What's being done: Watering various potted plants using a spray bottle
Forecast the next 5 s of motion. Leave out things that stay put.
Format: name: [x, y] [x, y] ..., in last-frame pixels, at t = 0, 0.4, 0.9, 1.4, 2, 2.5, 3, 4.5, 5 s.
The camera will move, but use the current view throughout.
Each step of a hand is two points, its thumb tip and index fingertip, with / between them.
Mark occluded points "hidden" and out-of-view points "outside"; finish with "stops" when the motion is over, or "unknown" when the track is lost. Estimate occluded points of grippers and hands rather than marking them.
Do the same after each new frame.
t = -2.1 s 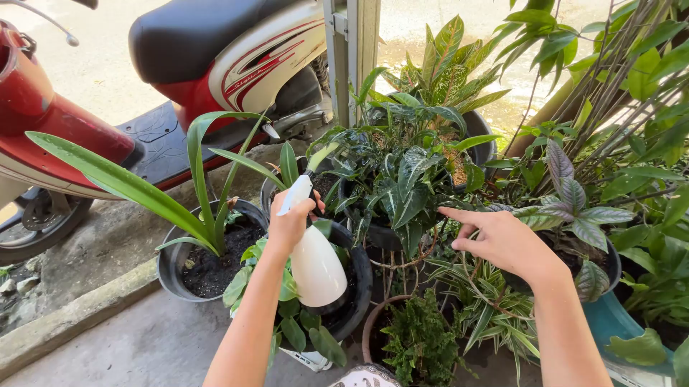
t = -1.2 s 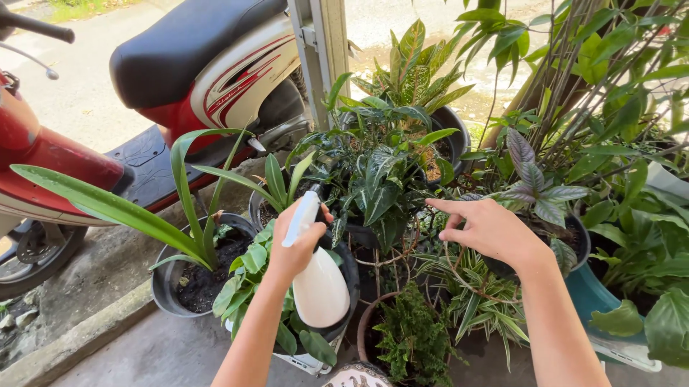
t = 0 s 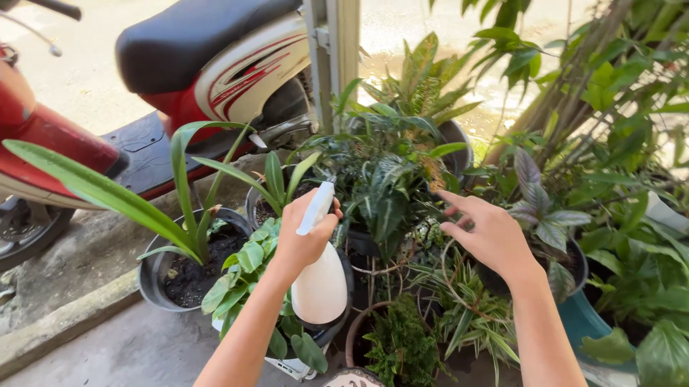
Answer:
white spray bottle: [318, 267] [313, 266] [314, 269] [313, 302] [294, 337] [274, 308] [278, 290] [521, 250] [670, 199]
left hand: [329, 220]/[341, 212] [330, 216]/[338, 213] [332, 221]/[336, 220] [330, 256]/[343, 250] [309, 297]/[319, 292] [298, 265]/[317, 256] [307, 246]/[316, 238] [493, 268]/[453, 187] [482, 344]/[485, 303]
right hand: [445, 229]/[440, 193] [439, 207]/[440, 174] [440, 208]/[442, 175] [445, 207]/[448, 178] [449, 213]/[444, 198] [446, 227]/[440, 223] [449, 225]/[439, 219] [506, 235]/[510, 190] outside/[644, 135]

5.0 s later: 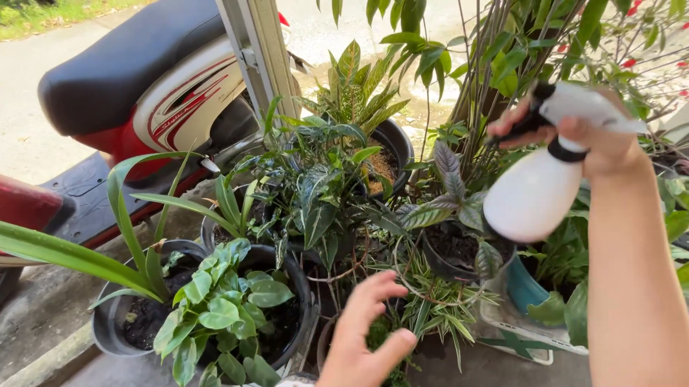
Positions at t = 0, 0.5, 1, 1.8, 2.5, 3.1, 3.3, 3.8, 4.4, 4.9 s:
white spray bottle: [544, 172] [421, 161] [449, 163] [470, 187] [457, 314] [421, 290] [406, 290] [432, 268] [427, 285] [414, 270]
left hand: [407, 334]/[410, 293] [424, 353]/[430, 334] [411, 350]/[416, 332] [416, 353]/[419, 335] [441, 365]/[426, 365] [441, 378]/[413, 386] [441, 379]/outside [439, 380]/outside [435, 378]/[409, 386] [433, 375]/[409, 382]
right hand: [563, 126]/[517, 118] [409, 124]/[399, 117] [400, 151]/[400, 156] [418, 165]/[426, 182] [432, 256]/[423, 251] [384, 233]/[402, 241] [374, 232]/[399, 241] [388, 220]/[400, 207] [395, 241]/[402, 237] [398, 236]/[402, 228]

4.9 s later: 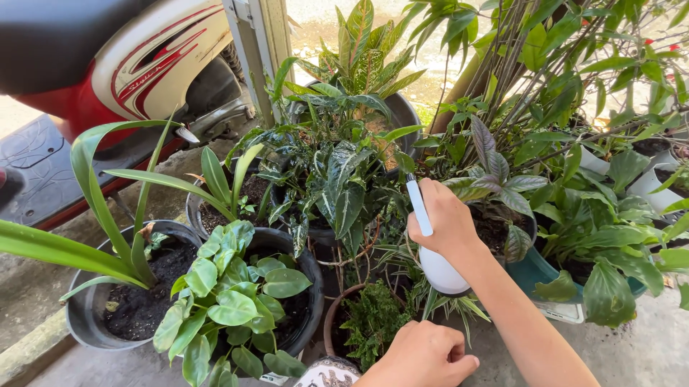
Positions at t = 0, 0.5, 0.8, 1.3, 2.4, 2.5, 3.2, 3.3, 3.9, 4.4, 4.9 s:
white spray bottle: [437, 253] [427, 288] [423, 244] [412, 212] [273, 300] [249, 291] [205, 218] [205, 217] [247, 198] [238, 241] [204, 280]
left hand: [468, 358]/[443, 367] [299, 230]/[302, 232] [279, 195]/[275, 197] [272, 201]/[270, 203] [280, 272]/[275, 232] [242, 255]/[238, 218] [224, 178]/[237, 169] [226, 174]/[238, 168] [269, 141]/[263, 141] [266, 190]/[270, 187] [244, 243]/[259, 235]
right hand: [420, 217]/[425, 208] [417, 239]/[398, 229] [383, 190]/[377, 179] [384, 162]/[396, 146] [302, 360]/[317, 240] [306, 338]/[320, 236] [370, 252]/[362, 250] [374, 250]/[366, 246] [401, 245]/[390, 233] [416, 239]/[405, 231] [403, 238]/[394, 234]

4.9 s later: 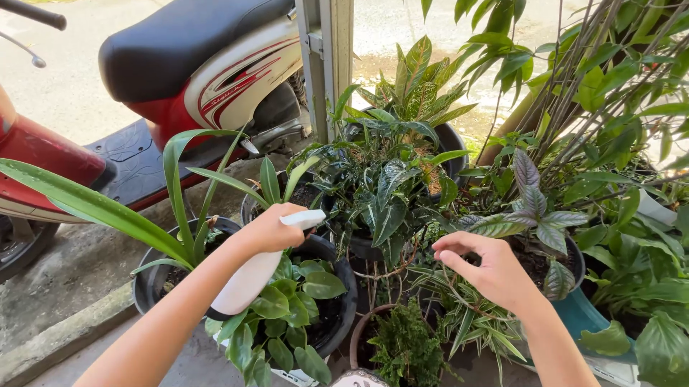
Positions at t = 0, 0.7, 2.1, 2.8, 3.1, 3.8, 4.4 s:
white spray bottle: [254, 269] [261, 298] outside outside [255, 385] [348, 345] [548, 384]
left hand: [292, 241]/[306, 236] [298, 253]/[304, 252] outside/[254, 385] [275, 353]/[285, 343] [280, 345]/[293, 330] [378, 326]/[398, 312] outside/[554, 345]
right hand: [442, 255]/[433, 250] [438, 268]/[432, 258] [421, 294]/[414, 290] [435, 302]/[427, 295] [439, 302]/[431, 295] [471, 336]/[459, 308] [549, 369]/[549, 340]

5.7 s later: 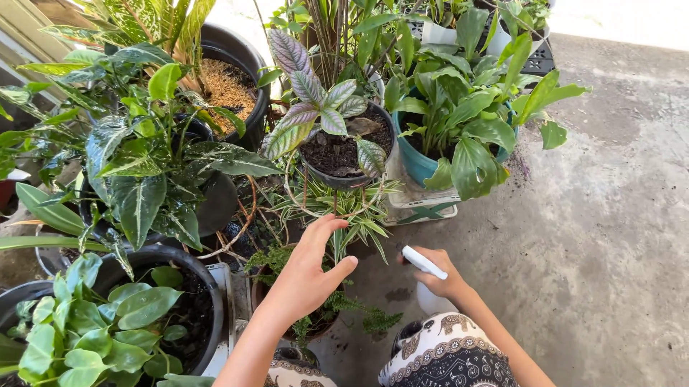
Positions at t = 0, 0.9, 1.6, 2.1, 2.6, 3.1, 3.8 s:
white spray bottle: [433, 288] [435, 219] [437, 215] [437, 227] [443, 222] [439, 222] [536, 257]
left hand: [352, 258]/[350, 227] [348, 253]/[344, 223] [342, 252]/[339, 221] [341, 253]/[337, 222] [339, 255]/[336, 223] [345, 255]/[342, 223] [455, 232]/[454, 194]
right hand: [418, 274]/[401, 264] [436, 183]/[439, 180] [437, 172]/[440, 167] [437, 184]/[443, 182] [444, 179]/[449, 178] [442, 184]/[440, 178] [525, 216]/[521, 209]

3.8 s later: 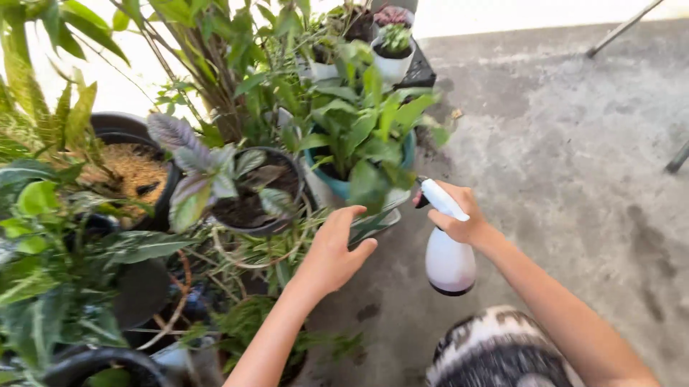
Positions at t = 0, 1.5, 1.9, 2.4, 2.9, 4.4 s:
white spray bottle: [449, 245] [475, 190] [453, 182] [461, 162] [464, 151] [444, 104]
left hand: [372, 245]/[364, 211] [420, 157]/[395, 144] [403, 156]/[369, 144] [393, 173]/[361, 175] [409, 165]/[407, 190] [407, 170]/[374, 179]
right hand: [430, 212]/[425, 206] [447, 172]/[450, 168] [425, 159]/[424, 157] [427, 144]/[426, 143] [430, 137]/[427, 135] [419, 96]/[409, 98]

